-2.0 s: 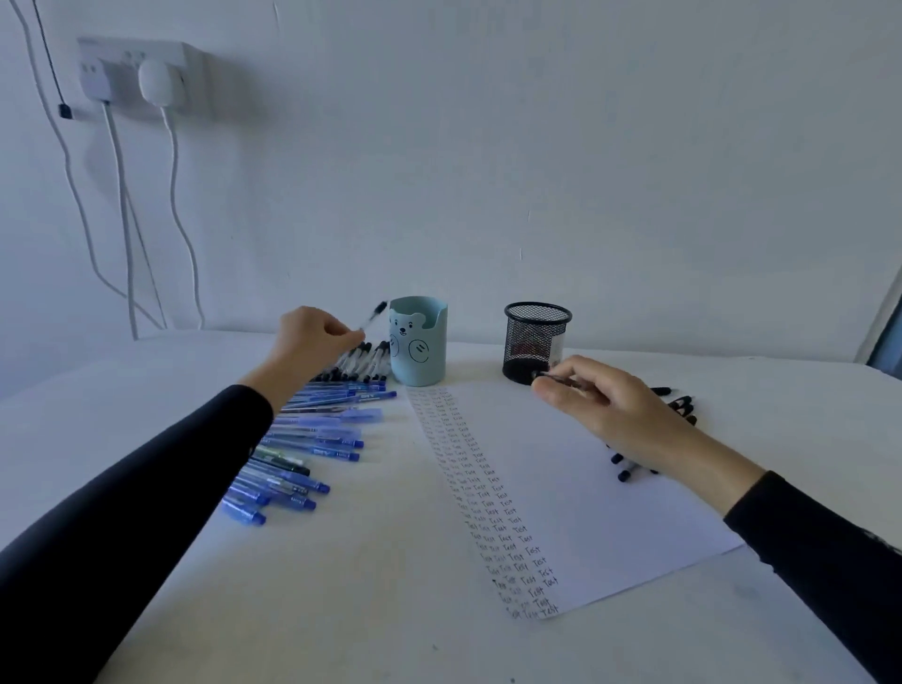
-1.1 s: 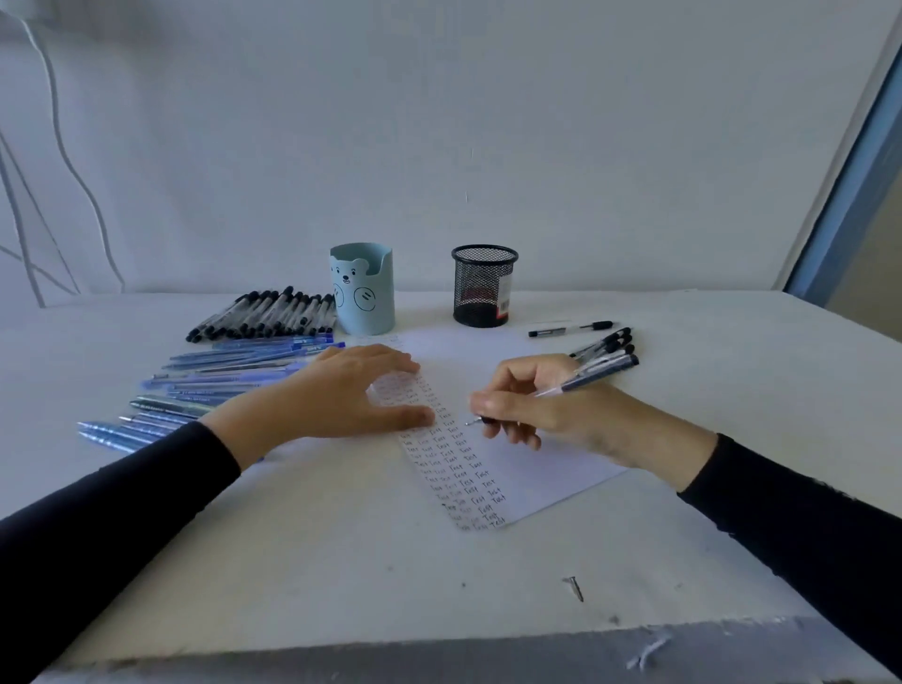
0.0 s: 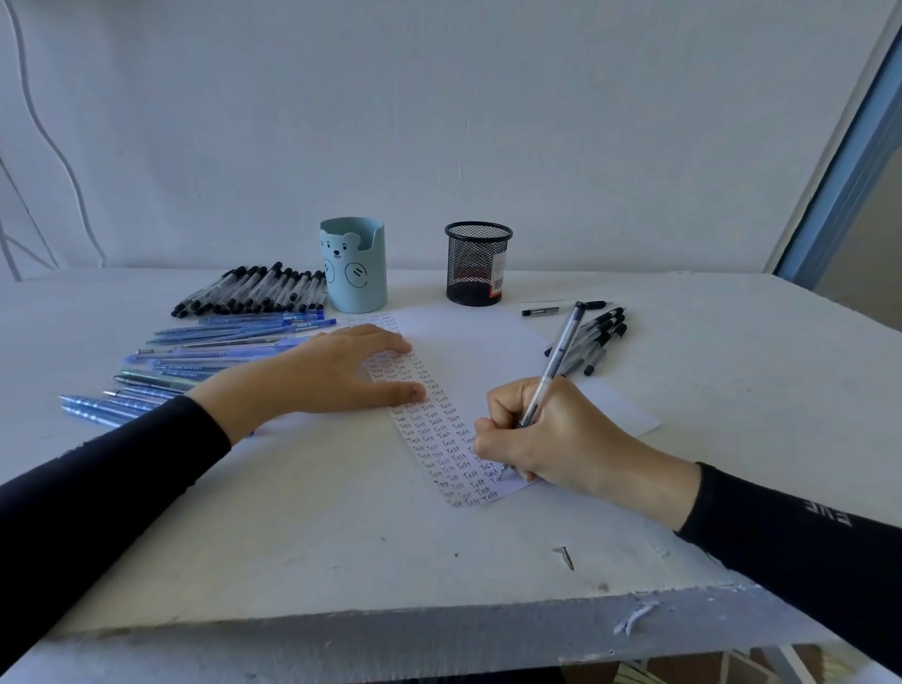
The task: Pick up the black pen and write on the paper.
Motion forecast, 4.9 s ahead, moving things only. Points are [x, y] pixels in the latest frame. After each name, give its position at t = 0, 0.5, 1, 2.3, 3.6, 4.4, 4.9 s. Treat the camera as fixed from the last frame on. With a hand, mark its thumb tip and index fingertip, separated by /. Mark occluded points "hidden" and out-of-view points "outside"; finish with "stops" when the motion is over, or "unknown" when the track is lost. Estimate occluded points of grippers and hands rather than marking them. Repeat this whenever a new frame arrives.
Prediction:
clear pen with black grip: [547, 378] [546, 377] [547, 377] [456, 378] [305, 279] hidden hidden
clear pen with black grip: [562, 309] [562, 309] [562, 309] [562, 309] [540, 260] [554, 387] [553, 389]
left hand: [420, 391]/[412, 348] [421, 392]/[414, 348] [422, 390]/[414, 347] [384, 338]/[383, 322] [307, 266]/[301, 275] [416, 378]/[406, 341] [415, 379]/[405, 343]
right hand: [473, 437]/[525, 443] [473, 436]/[526, 440] [479, 434]/[530, 437] [471, 324]/[453, 303] [490, 254]/[469, 269] [473, 437]/[532, 448] [473, 441]/[526, 455]

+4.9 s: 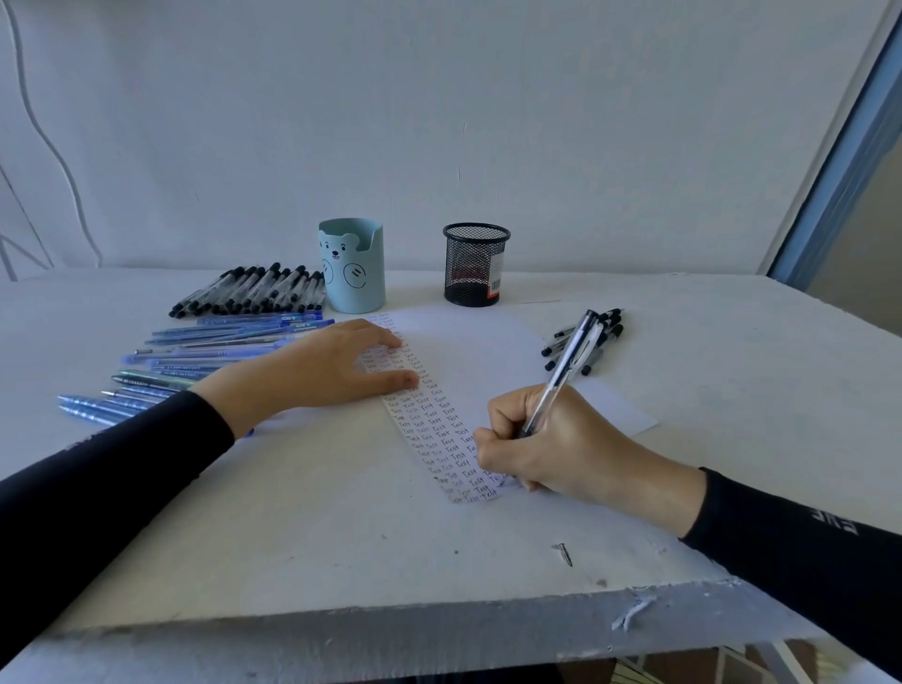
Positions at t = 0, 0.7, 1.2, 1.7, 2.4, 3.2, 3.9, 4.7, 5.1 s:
clear pen with black grip: [551, 388] [552, 383] [552, 381] [491, 283] [452, 385] [280, 225] hidden hidden hidden
clear pen with black grip: hidden hidden hidden hidden hidden [517, 292] [530, 298] [524, 313] [445, 279]
white sheet of paper with writing: [495, 395] [495, 395] [495, 395] [495, 395] [495, 395] [495, 395] [495, 395] [515, 397] [510, 400]
left hand: [414, 378]/[404, 343] [415, 377]/[404, 343] [416, 379]/[405, 343] [388, 350]/[396, 335] [388, 348]/[383, 333] [282, 230]/[280, 242] [355, 305]/[351, 301] [387, 339]/[367, 340] [368, 332]/[363, 320]
right hand: [472, 439]/[525, 454] [477, 442]/[533, 450] [482, 444]/[533, 451] [481, 283]/[465, 295] [483, 338]/[453, 330] [498, 294]/[495, 295] [477, 295]/[483, 280] [477, 311]/[462, 320] [378, 297]/[400, 304]

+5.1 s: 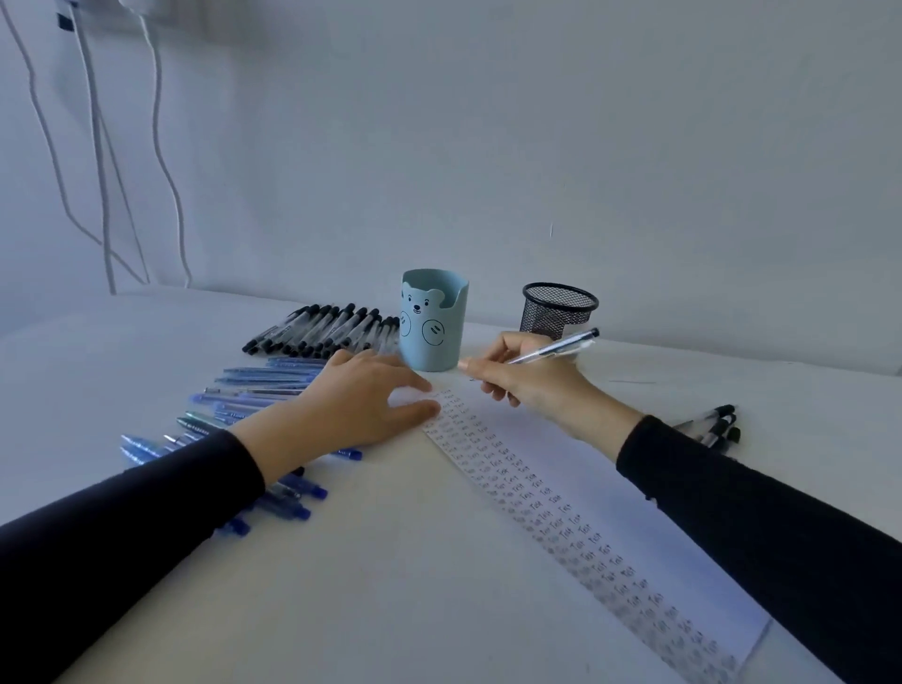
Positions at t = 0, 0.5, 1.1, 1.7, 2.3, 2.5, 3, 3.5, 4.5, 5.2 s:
clear pen with black grip: [536, 354] [491, 334] [493, 337] [494, 335] [496, 334] [497, 334] [494, 304] [526, 416] [522, 394] [299, 311]
small bunch of black pens: [709, 430] [709, 430] [709, 430] [709, 430] [709, 430] [709, 430] [709, 430] [709, 430] [667, 441] [619, 404]
left hand: [442, 401]/[435, 381] [441, 398]/[436, 379] [442, 400]/[436, 380] [443, 401]/[436, 380] [442, 400]/[436, 380] [441, 400]/[436, 379] [435, 395]/[431, 377] [432, 394]/[431, 379] [484, 399]/[494, 386] [302, 309]/[282, 333]
right hand: [458, 364]/[481, 374] [451, 358]/[467, 371] [449, 360]/[464, 375] [453, 362]/[471, 375] [455, 360]/[472, 374] [458, 356]/[474, 370] [488, 308]/[470, 317] [524, 417]/[510, 417] [634, 400]/[607, 394] [580, 422]/[558, 418]

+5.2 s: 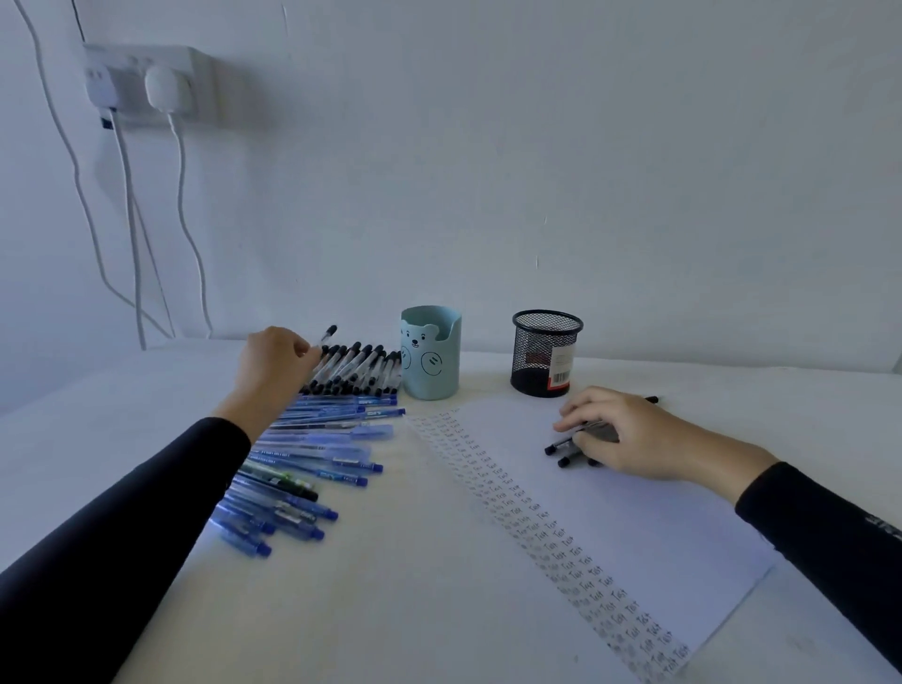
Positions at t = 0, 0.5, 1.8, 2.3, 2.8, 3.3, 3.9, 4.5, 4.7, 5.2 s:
clear pen with black grip: [592, 426] [584, 368] [489, 361] [487, 361] [487, 360] [488, 359] [495, 356] [501, 396] [505, 417] [508, 428]
left hand: [312, 350]/[295, 373] [335, 353]/[329, 354] [446, 447]/[441, 417] [447, 445]/[442, 416] [447, 446]/[442, 414] [448, 447]/[442, 415] [447, 447]/[441, 417] [445, 446]/[440, 419] [443, 446]/[440, 419] [484, 437]/[486, 416]
right hand: [573, 438]/[552, 435] [545, 359]/[546, 364] [449, 383]/[461, 399] [447, 386]/[460, 399] [451, 387]/[464, 400] [454, 386]/[465, 397] [460, 374]/[468, 394] [487, 404]/[470, 384] [500, 423]/[479, 415] [584, 451]/[563, 441]

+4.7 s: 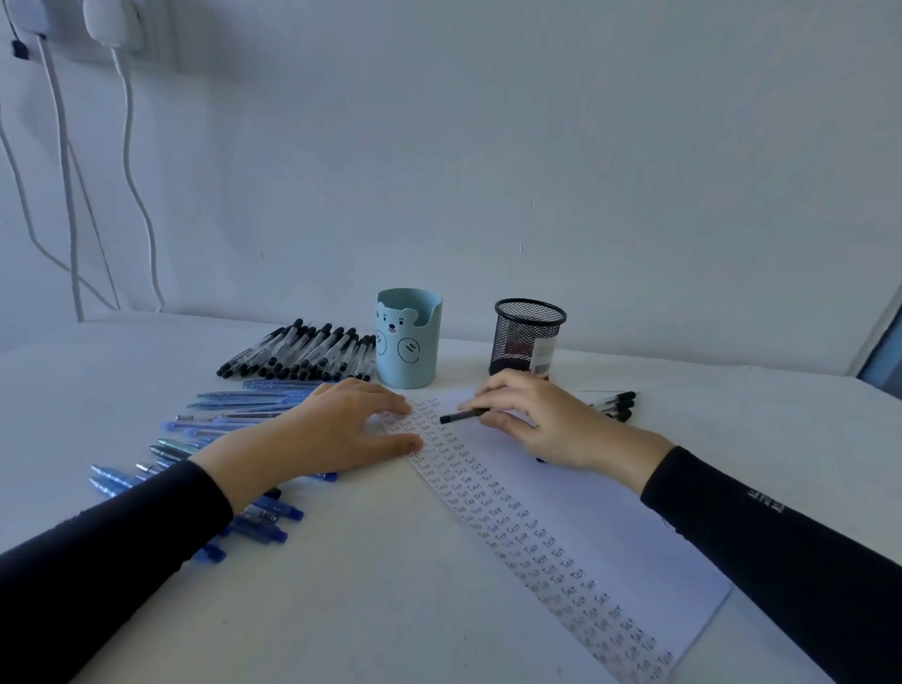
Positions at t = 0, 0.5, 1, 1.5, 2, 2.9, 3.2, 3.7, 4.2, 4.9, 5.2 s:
clear pen with black grip: [486, 410] [489, 422] [386, 282] [276, 343] hidden hidden hidden hidden hidden hidden hidden
clear pen with black grip: hidden hidden [570, 420] [515, 357] [544, 325] [474, 354] [474, 355] [475, 353] [476, 352] [488, 338] [468, 324]
left hand: [423, 440]/[417, 410] [464, 431]/[466, 408] [370, 299]/[368, 298] [287, 339]/[271, 360] [384, 377]/[379, 378] [421, 438]/[417, 411] stops
right hand: [481, 416]/[459, 407] [566, 448]/[546, 437] [565, 448]/[544, 443] [495, 348]/[485, 366] [508, 294]/[473, 336] [428, 378]/[446, 395] [428, 379]/[446, 398] [429, 379]/[449, 397] [433, 381]/[452, 397] [441, 339]/[453, 381] [459, 326]/[441, 323]

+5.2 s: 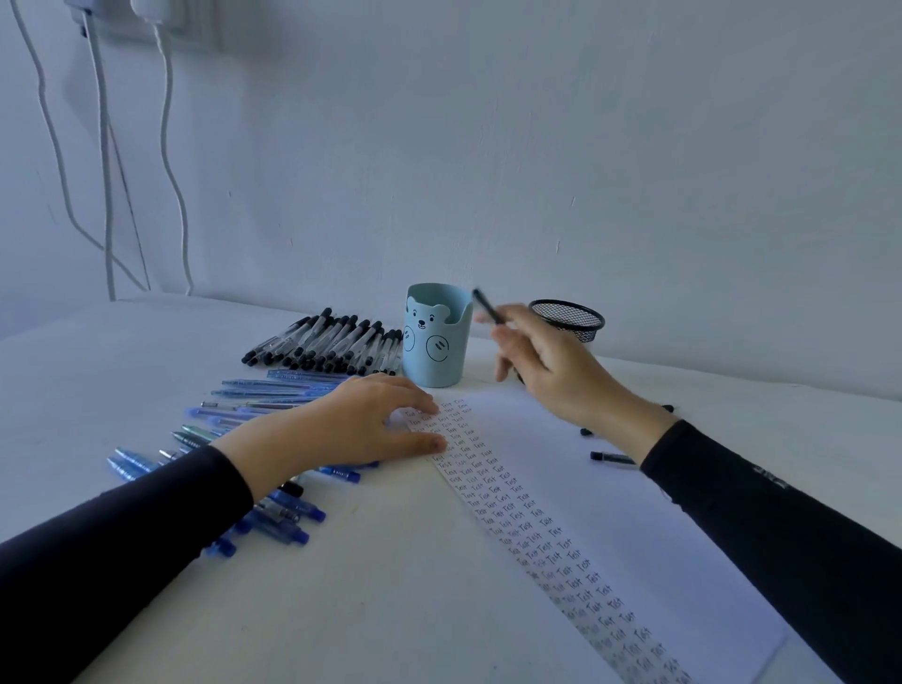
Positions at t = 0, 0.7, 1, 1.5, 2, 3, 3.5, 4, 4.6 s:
clear pen with black grip: [505, 326] [515, 443] [516, 444] [382, 289] hidden hidden hidden hidden hidden
clear pen with black grip: [629, 460] [629, 460] [686, 475] [622, 379] [642, 370] [515, 359] [514, 367] [522, 361] [510, 356]
left hand: [448, 445]/[444, 410] [458, 424]/[449, 413] [505, 462]/[500, 436] [382, 294]/[378, 302] [403, 359]/[377, 369] [446, 447]/[447, 421] stops
right hand: [495, 327]/[475, 323] [557, 415]/[527, 401] [627, 480]/[619, 455] [565, 377]/[565, 370] [565, 360]/[569, 368] [482, 365]/[490, 333] [479, 381]/[509, 300] [470, 362]/[506, 369] [463, 369]/[484, 395]

